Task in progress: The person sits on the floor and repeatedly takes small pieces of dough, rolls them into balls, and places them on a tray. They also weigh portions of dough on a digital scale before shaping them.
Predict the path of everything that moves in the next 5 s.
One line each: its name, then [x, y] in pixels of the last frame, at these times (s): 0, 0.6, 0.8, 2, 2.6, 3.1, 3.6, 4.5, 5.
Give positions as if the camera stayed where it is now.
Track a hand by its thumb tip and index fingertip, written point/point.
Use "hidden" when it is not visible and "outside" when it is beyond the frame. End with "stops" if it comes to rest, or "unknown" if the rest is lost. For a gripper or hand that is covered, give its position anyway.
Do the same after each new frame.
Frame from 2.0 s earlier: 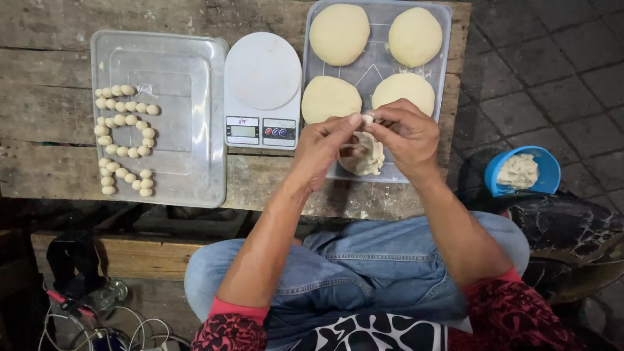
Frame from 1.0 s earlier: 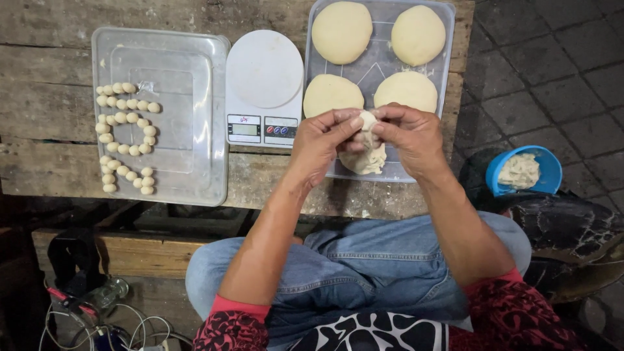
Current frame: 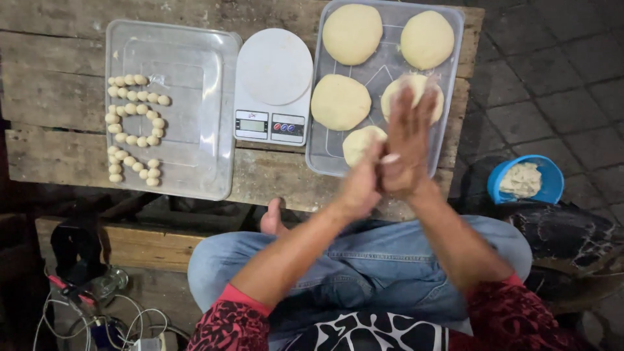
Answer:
small dough ball: [369, 139] [363, 162] [345, 147] [355, 129] [316, 124] hidden hidden hidden hidden
left hand: [379, 128]/[393, 133] [350, 117]/[373, 127] [328, 97]/[365, 88] [357, 128]/[360, 114] [309, 114]/[323, 100] [367, 156]/[378, 141] [340, 145]/[340, 146] [385, 174]/[402, 166] [374, 166]/[381, 150]
right hand: [378, 162]/[385, 103] [378, 174]/[372, 116] [366, 147]/[371, 127] [381, 143]/[396, 137] [374, 162]/[371, 161] [347, 143]/[343, 106] [301, 185]/[295, 133] [360, 193]/[365, 123] [320, 199]/[321, 143]

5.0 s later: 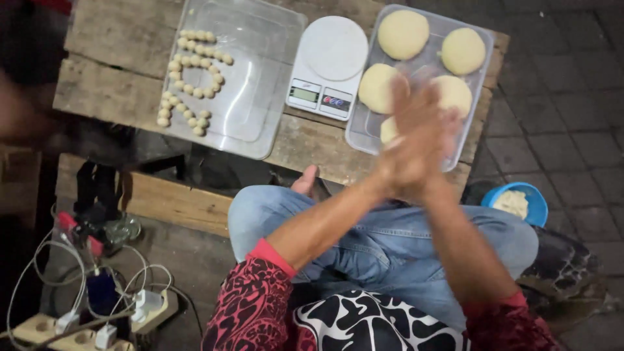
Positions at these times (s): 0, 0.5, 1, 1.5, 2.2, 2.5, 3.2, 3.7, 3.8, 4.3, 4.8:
small dough ball: hidden hidden [319, 73] [213, 31] [216, 38] stops
small dough ball: hidden hidden hidden hidden hidden hidden hidden hidden hidden [422, 147] [447, 134]
left hand: [427, 129]/[431, 120] [415, 104]/[419, 113] [333, 78]/[331, 65] [212, 36]/[212, 26] [193, 46]/[214, 11] [201, 59]/[219, 35] [399, 132]/[402, 127] [410, 135]/[411, 130] [409, 136]/[411, 132] [409, 145]/[407, 141] [413, 140]/[418, 122]
right hand: [388, 140]/[402, 89] [420, 118]/[424, 80] [402, 197]/[407, 170] [384, 191]/[387, 176] [382, 191]/[383, 177] [383, 191]/[384, 180] [408, 149]/[417, 136] [416, 151]/[419, 141] [414, 152]/[419, 141] [421, 147]/[425, 140] [443, 136]/[447, 126]

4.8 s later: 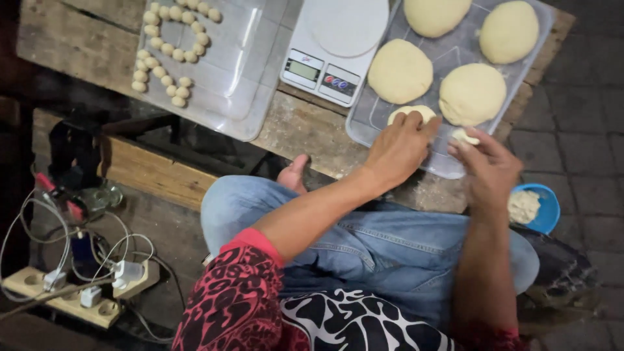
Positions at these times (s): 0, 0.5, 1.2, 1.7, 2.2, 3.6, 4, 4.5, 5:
small dough ball: [465, 137] [434, 114] [343, 30] [346, 28] [346, 28] [444, 96] [458, 124] [470, 123] [459, 129]
left hand: [423, 141]/[433, 121] [443, 116]/[437, 103] [335, 35]/outside [415, 137]/[428, 132] [419, 134]/[426, 130] [441, 101]/[443, 88] [461, 126]/[465, 110] [470, 118]/[462, 125] [460, 126]/[456, 123]
right hand: [460, 141]/[467, 129] [477, 144]/[474, 110] [447, 133]/[449, 125] [424, 144]/[434, 137] [452, 153]/[454, 145] [444, 132]/[468, 110] [457, 132]/[458, 125] [456, 127]/[470, 120] [459, 134]/[465, 127]

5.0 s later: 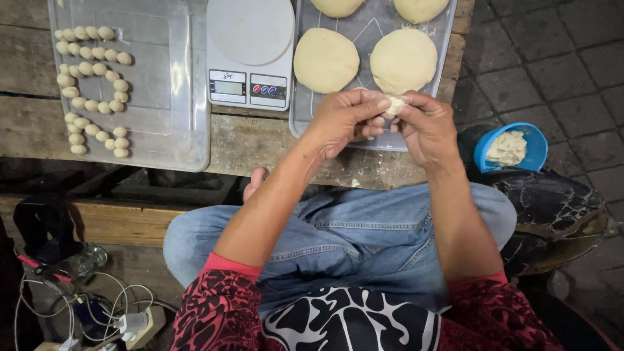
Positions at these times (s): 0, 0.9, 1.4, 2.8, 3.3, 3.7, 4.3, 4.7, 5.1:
small dough ball: [394, 105] hidden hidden [336, 243] [56, 46] [110, 28] [119, 31] stops
left hand: [389, 103]/[388, 100] [411, 131]/[419, 134] [372, 216]/[384, 211] [338, 211]/[345, 200] [72, 47]/[57, 30] [117, 27]/[114, 20] [113, 29]/[116, 24] [101, 30]/[104, 14] [101, 45]/[103, 26]
right hand: [398, 109]/[402, 100] [405, 154]/[419, 87] [314, 314]/[308, 264] [344, 245]/[366, 189] [302, 227]/[306, 201] [303, 222]/[306, 199] [302, 222]/[303, 201] stops

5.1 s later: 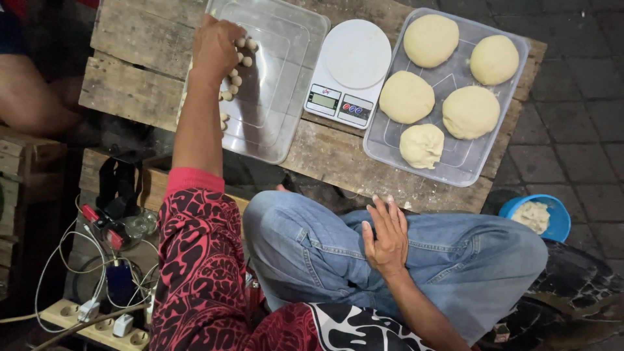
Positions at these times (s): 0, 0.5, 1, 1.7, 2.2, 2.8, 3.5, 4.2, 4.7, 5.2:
small dough piece: hidden hidden hidden [439, 153] [441, 163] [458, 143] [381, 70] [359, 45] [362, 53] [388, 61]
left hand: [235, 51]/[242, 38] [369, 106]/[369, 108] [412, 149]/[414, 144] [429, 155]/[436, 147] [426, 156]/[432, 146] [442, 159]/[447, 133] [383, 71]/[382, 61] [347, 56]/[350, 39] [355, 53]/[359, 46] [386, 62]/[387, 56]
right hand: [366, 223]/[369, 207] [409, 191]/[419, 184] [426, 164]/[441, 152] [435, 154]/[441, 146] [437, 163]/[449, 155] [486, 158]/[483, 139] [470, 113]/[478, 97] [455, 106]/[455, 100] [439, 112]/[438, 108] [439, 112]/[444, 101]

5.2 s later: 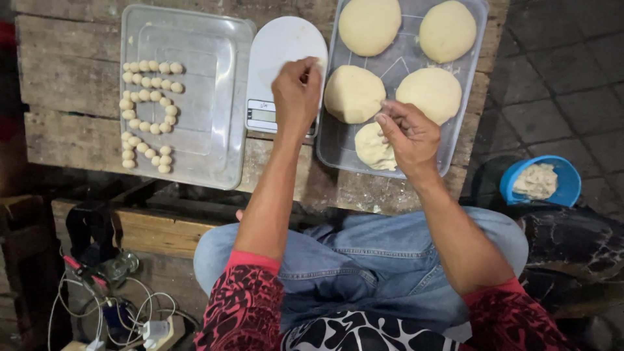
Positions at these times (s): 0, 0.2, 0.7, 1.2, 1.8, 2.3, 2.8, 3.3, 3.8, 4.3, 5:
small dough piece: [318, 66] [379, 92] [389, 102] [395, 106] [404, 116] hidden hidden hidden hidden hidden hidden
left hand: [316, 68]/[318, 59] [373, 91]/[375, 85] [395, 104]/[392, 83] [391, 100]/[388, 99] [394, 96]/[407, 81] [424, 131]/[433, 112] [427, 118]/[435, 119] [410, 137]/[420, 142] [416, 115]/[425, 115] [404, 130]/[410, 140] [178, 37]/[170, 31]
right hand: [381, 117]/[385, 104] [391, 110]/[400, 91] [402, 106]/[399, 103] [402, 109]/[405, 104] [384, 117]/[396, 108] [397, 150]/[409, 100] [386, 125]/[404, 104] [386, 149]/[407, 111] [405, 150]/[430, 100] [401, 145]/[427, 94] [453, 120]/[456, 77]

